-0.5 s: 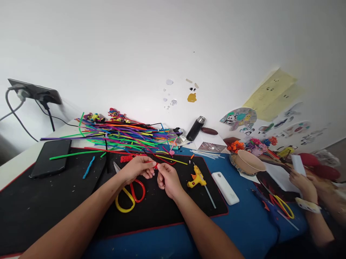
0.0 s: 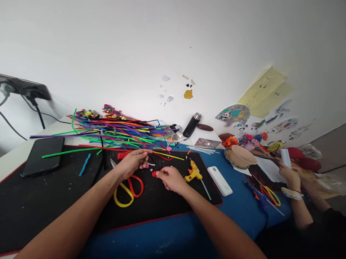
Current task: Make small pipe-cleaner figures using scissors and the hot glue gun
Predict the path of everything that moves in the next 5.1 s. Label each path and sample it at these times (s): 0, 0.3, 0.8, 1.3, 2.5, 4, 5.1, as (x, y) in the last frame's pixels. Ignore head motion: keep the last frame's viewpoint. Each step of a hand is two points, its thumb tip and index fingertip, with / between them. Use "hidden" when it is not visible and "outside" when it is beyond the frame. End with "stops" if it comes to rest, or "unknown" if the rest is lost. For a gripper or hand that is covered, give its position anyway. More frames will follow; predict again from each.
yellow hot glue gun: (195, 172) (195, 172) (195, 172) (194, 169) (169, 157) (161, 144) (165, 146)
left hand: (150, 153)/(152, 153) (150, 154)/(148, 154) (153, 155)/(149, 155) (154, 155)/(150, 156) (157, 163)/(157, 161) (154, 152)/(150, 151) (158, 156)/(154, 156)
right hand: (153, 173)/(159, 178) (153, 176)/(158, 182) (166, 171)/(169, 177) (191, 183)/(187, 175) (165, 170)/(159, 162) (153, 163)/(150, 146) (155, 168)/(151, 151)

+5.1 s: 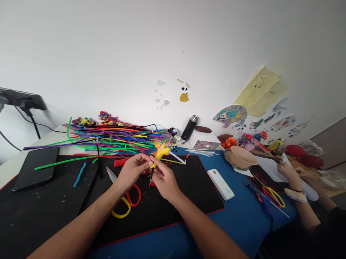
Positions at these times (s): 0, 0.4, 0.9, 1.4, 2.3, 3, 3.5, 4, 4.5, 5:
yellow hot glue gun: (162, 152) (160, 152) (166, 154) (170, 159) (169, 165) stops
left hand: (154, 162)/(151, 162) (154, 161)/(149, 161) (145, 151)/(144, 156) (144, 158)/(146, 153) (148, 157)/(147, 158) stops
right hand: (153, 174)/(148, 157) (159, 160)/(155, 156) (157, 156)/(154, 156) (165, 163)/(161, 164) (164, 168)/(161, 179) (163, 168)/(164, 182) (163, 168)/(165, 185) (162, 168)/(166, 188) (163, 167)/(166, 187) (163, 168)/(166, 190)

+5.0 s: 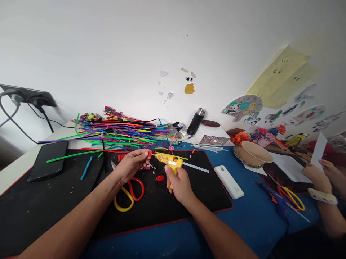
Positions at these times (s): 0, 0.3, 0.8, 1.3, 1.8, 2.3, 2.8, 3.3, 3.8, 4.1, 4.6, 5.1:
yellow hot glue gun: (171, 161) (171, 161) (188, 163) (190, 168) (190, 174) stops
tiny pink bead: (154, 172) (154, 172) (154, 172) (154, 172) (154, 172) (154, 172) (154, 172) (153, 171) (152, 170) (152, 166) (156, 155) (156, 155)
right hand: (165, 164)/(169, 187) (165, 165)/(168, 182) (189, 162)/(179, 166) (192, 165)/(181, 172) (187, 184)/(190, 193) (156, 171)/(156, 172) (155, 171)/(154, 171) (154, 171)/(154, 170) (154, 170)/(153, 170) (154, 164)/(153, 165) (158, 155)/(157, 155) (158, 155)/(157, 155)

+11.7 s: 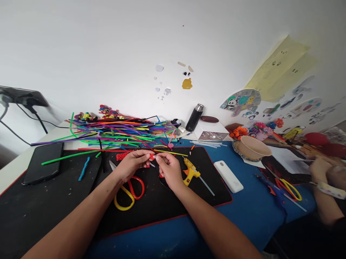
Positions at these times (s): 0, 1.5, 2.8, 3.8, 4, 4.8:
small red pipe-cleaner coil: (152, 157) (154, 156) (154, 158) (154, 172) (152, 171) (150, 169)
tiny pink bead: (154, 157) hidden hidden (156, 172) (154, 172) hidden
left hand: (152, 155)/(153, 154) (153, 156)/(153, 155) (156, 157)/(153, 158) (154, 171)/(154, 173) (150, 170)/(151, 171) (149, 170)/(151, 171)
right hand: (156, 156)/(156, 159) (158, 156)/(157, 158) (158, 156)/(157, 159) (175, 162)/(174, 164) (176, 163)/(175, 164) (169, 165)/(169, 165)

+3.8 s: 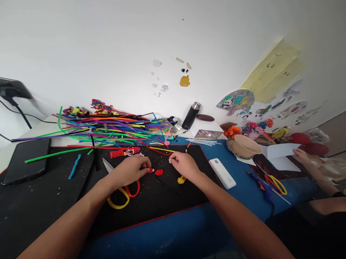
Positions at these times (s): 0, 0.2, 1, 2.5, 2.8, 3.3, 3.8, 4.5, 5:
small red pipe-cleaner coil: (150, 170) (148, 169) (146, 167) (146, 157) (146, 157) (147, 157) (146, 168) (146, 172) hidden
tiny pink bead: (152, 170) (150, 169) hidden (149, 156) (150, 157) (150, 157) (149, 169) (149, 173) hidden
left hand: (150, 169)/(150, 171) (146, 167)/(147, 169) (145, 168)/(147, 169) (148, 154)/(147, 152) (148, 154)/(147, 152) (148, 154)/(147, 153) (147, 162)/(149, 163) (149, 162)/(150, 165) (160, 171)/(158, 169)
right hand: (171, 160)/(170, 162) (173, 160)/(171, 162) (165, 162)/(165, 163) (154, 159)/(153, 159) (155, 158)/(155, 159) (156, 159)/(156, 159) (160, 166)/(159, 167) (161, 166)/(161, 168) (169, 164)/(169, 166)

